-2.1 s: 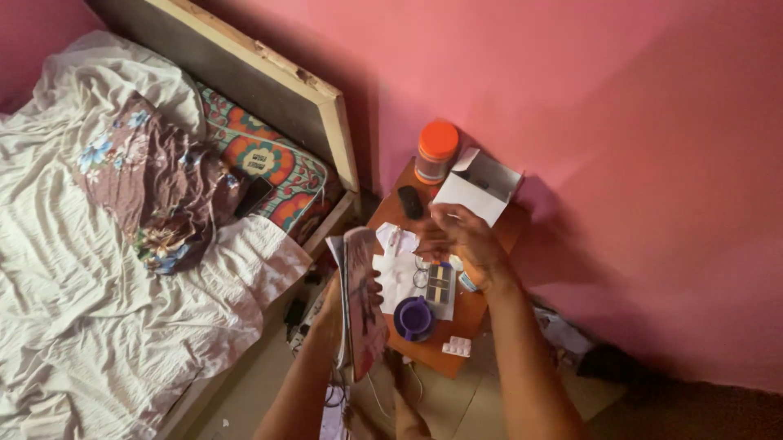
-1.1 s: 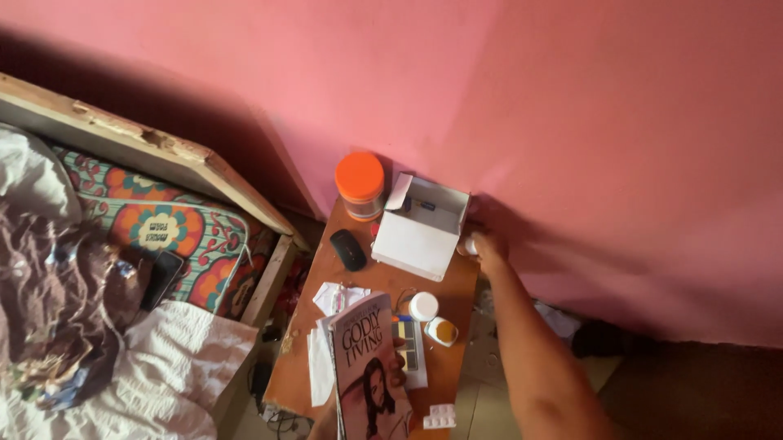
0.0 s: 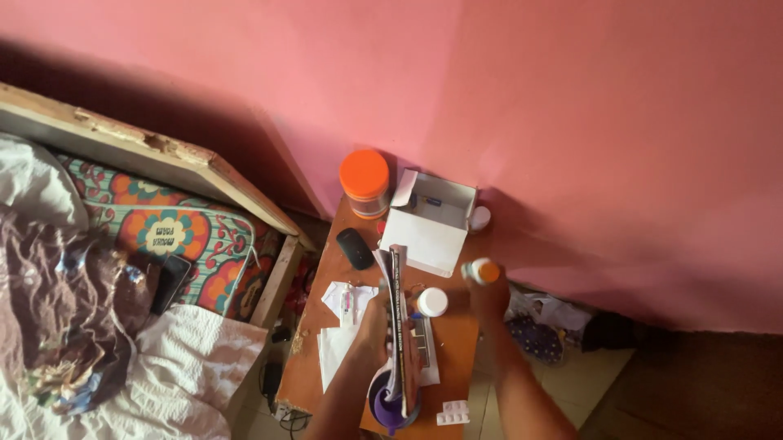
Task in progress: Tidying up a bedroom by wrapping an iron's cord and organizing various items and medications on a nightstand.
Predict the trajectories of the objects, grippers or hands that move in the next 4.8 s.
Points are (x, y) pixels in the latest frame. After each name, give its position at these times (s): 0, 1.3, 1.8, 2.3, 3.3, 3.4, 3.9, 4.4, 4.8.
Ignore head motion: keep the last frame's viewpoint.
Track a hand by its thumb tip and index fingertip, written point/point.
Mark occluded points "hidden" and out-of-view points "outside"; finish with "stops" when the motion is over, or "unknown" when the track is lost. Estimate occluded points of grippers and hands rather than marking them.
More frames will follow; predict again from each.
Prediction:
stack of booklets with a pill strip: (398, 330) (355, 306) (369, 312) (369, 311) (339, 325) (338, 329) (356, 336) (351, 343) (353, 347)
orange-capped pill bottle: (482, 271) (460, 227) stops
tall white pill bottle: (431, 302) (473, 265) (493, 259) (489, 235) (486, 223) stops
makeup palette: (423, 346) hidden hidden hidden (454, 287) (459, 292) (469, 299) (451, 298) (438, 296)
left hand: (392, 284)/(414, 292) (327, 305)/(346, 318) (343, 308)/(357, 316) (341, 306)/(356, 319) (318, 318)/(327, 335) (319, 318)/(328, 334) (340, 319)/(356, 330) (333, 324)/(352, 322) (335, 327)/(355, 334)
right hand: (452, 290)/(472, 265) (464, 265)/(498, 254) (481, 263)/(510, 244) (475, 247)/(503, 229) (456, 295)/(461, 298) (463, 290)/(469, 294) (468, 280)/(472, 263) (429, 283)/(431, 278) (413, 290)/(416, 290)

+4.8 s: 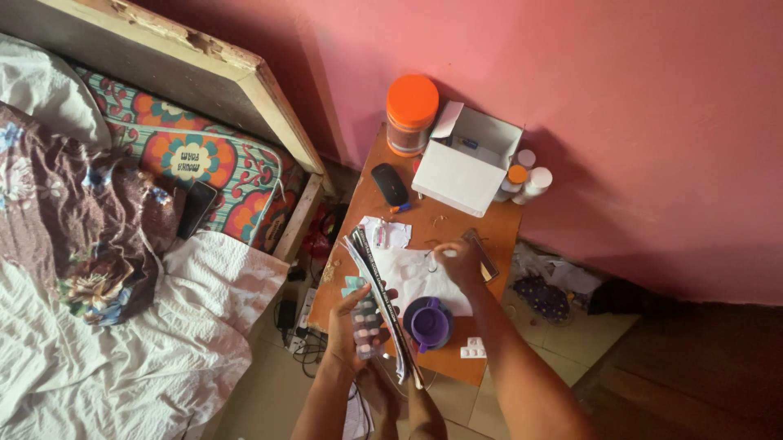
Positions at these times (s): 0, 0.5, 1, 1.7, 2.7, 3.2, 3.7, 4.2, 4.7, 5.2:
stack of booklets with a pill strip: (382, 306) (382, 306) (359, 309) (353, 298) (340, 305) (329, 301) (342, 310) (356, 295) (346, 301) (370, 280)
black hair ties: (434, 255) (504, 235) (478, 233) stops
large white paper sheet: (418, 279) (418, 279) (394, 278) (403, 217) hidden hidden hidden hidden hidden hidden
crumpled white paper: (387, 233) (387, 233) (387, 233) (387, 233) (387, 233) (391, 247) (430, 219) (393, 231) (393, 231) (429, 247)
small blue and orange item: (399, 209) (399, 209) (399, 209) (399, 209) (399, 209) (399, 209) (399, 209) (399, 209) (381, 211) hidden
left hand: (365, 284)/(384, 292) (368, 284)/(386, 287) (348, 293)/(366, 293) (343, 282)/(360, 281) (324, 285)/(349, 274) (311, 287)/(337, 277) (327, 292)/(351, 281) (341, 273)/(365, 274) (332, 277)/(352, 274) (357, 260)/(378, 263)
right hand: (436, 256)/(438, 256) (495, 240)/(500, 239) (413, 283)/(412, 249) (452, 233)/(457, 209) (389, 277)/(384, 217) (415, 254)/(413, 239) (454, 230)/(459, 219) (424, 230)/(427, 225) (395, 218)/(396, 211) (454, 215)/(453, 228)

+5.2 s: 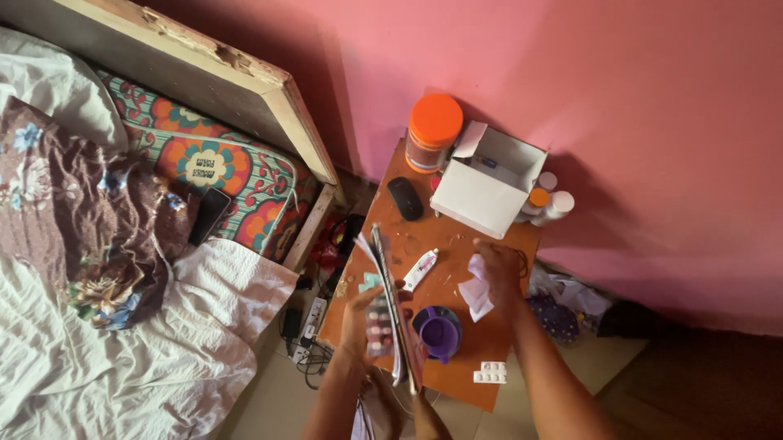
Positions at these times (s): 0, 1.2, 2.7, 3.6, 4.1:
stack of booklets with a pill strip: (394, 308) (406, 318) (416, 303) (434, 289) (399, 250)
crumpled white paper: (476, 290) (486, 232) (533, 378) outside hidden
white pill blister pack: (491, 373) (491, 373) (491, 373) (536, 288) (382, 285)
left hand: (381, 286)/(403, 289) (390, 288)/(410, 286) (408, 283)/(407, 299) (417, 281)/(422, 303) (370, 240)/(391, 244)
right hand: (479, 238)/(476, 251) (454, 205)/(464, 202) (505, 308)/(509, 302) (530, 303)/(538, 303) (396, 312)/(407, 312)

